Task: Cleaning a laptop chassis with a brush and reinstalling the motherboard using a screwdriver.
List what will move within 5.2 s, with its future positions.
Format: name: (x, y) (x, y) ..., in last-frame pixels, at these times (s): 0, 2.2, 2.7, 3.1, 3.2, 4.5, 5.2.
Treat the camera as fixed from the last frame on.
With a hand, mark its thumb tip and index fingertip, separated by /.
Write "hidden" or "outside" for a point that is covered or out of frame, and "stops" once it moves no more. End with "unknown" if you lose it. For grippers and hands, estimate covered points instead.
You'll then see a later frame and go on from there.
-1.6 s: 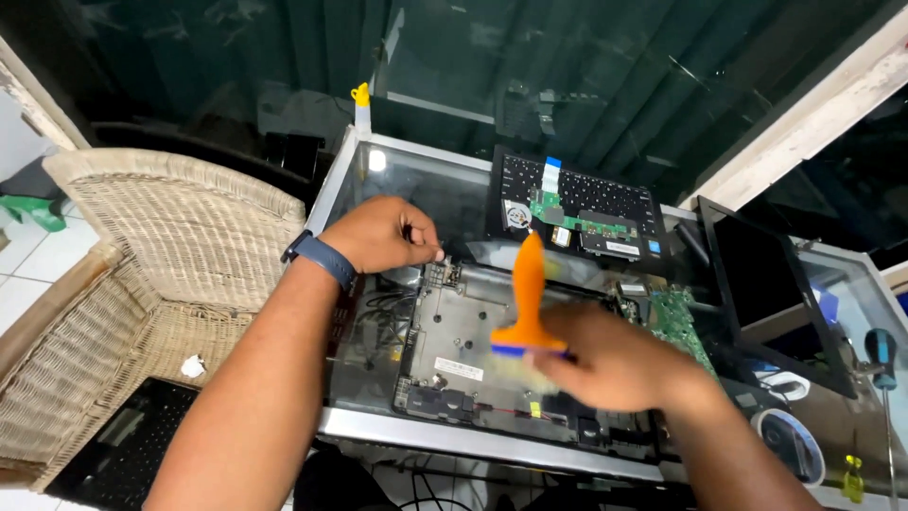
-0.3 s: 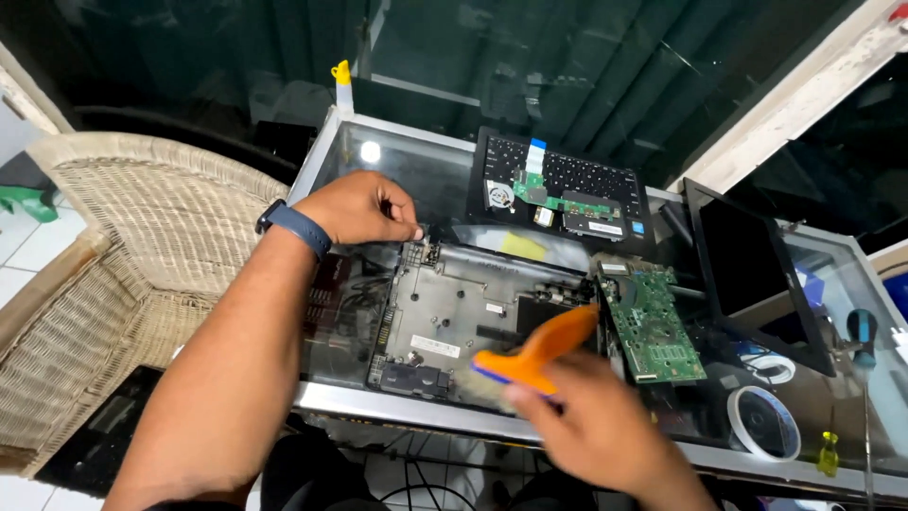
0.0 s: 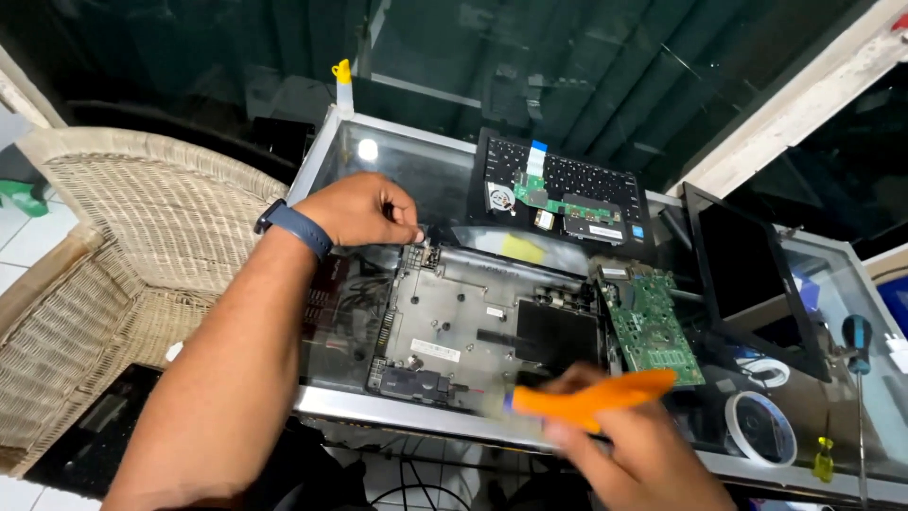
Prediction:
orange-handled paintbrush with blue band: (565, 405) hidden hidden hidden (598, 374) (500, 416) (501, 413)
left hand: (418, 238)/(409, 241) (344, 504)/(333, 490) outside outside/(291, 494) outside/(350, 509) (438, 449)/(406, 369) (442, 454)/(404, 362)

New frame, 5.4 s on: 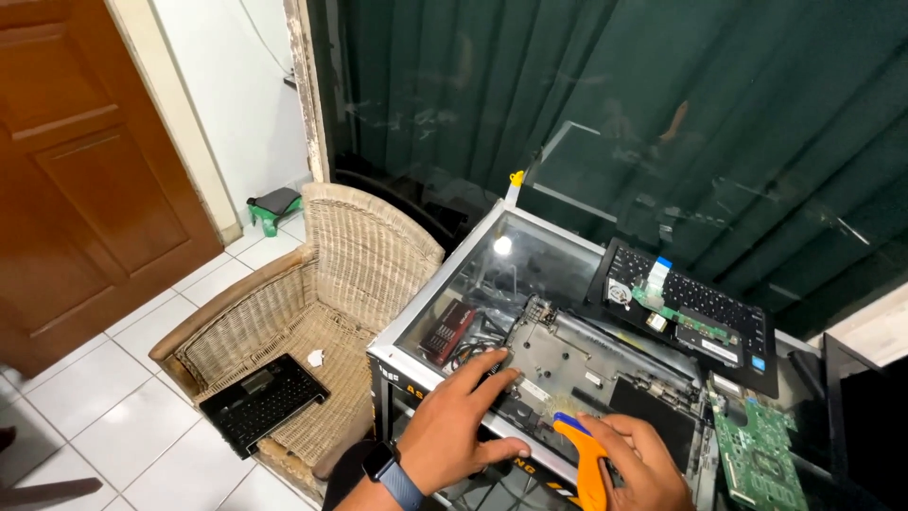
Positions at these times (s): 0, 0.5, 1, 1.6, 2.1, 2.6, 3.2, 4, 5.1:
orange-handled paintbrush with blue band: (586, 449) (598, 450) (601, 449) (600, 448) (594, 451) (591, 446) (598, 338) (571, 336) (589, 331)
right hand: (582, 457)/(579, 416) (598, 460)/(588, 420) (611, 471)/(588, 424) (616, 477)/(587, 421) (605, 471)/(585, 421) (597, 446)/(585, 420) (594, 360)/(594, 360) (566, 367)/(582, 381) (580, 356)/(597, 365)

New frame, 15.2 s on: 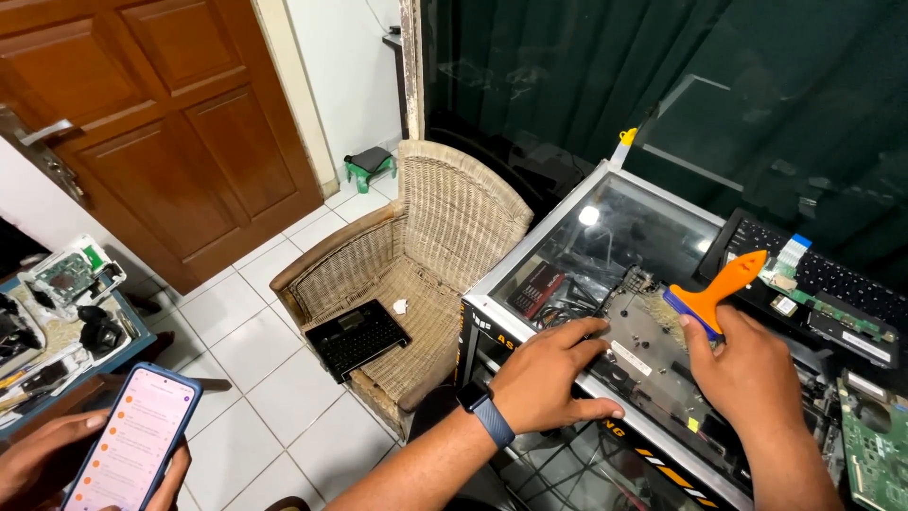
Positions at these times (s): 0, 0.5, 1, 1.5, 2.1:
orange-handled paintbrush with blue band: (704, 299) (705, 301) (702, 304) (718, 302) (688, 422)
left hand: (619, 415)/(608, 341) (619, 415)/(608, 341) (620, 413)/(611, 339) (622, 409)/(610, 334) (611, 388)/(614, 338)
right hand: (689, 325)/(708, 343) (690, 324)/(709, 345) (690, 325)/(706, 332) (709, 322)/(713, 315) (713, 433)/(704, 383)

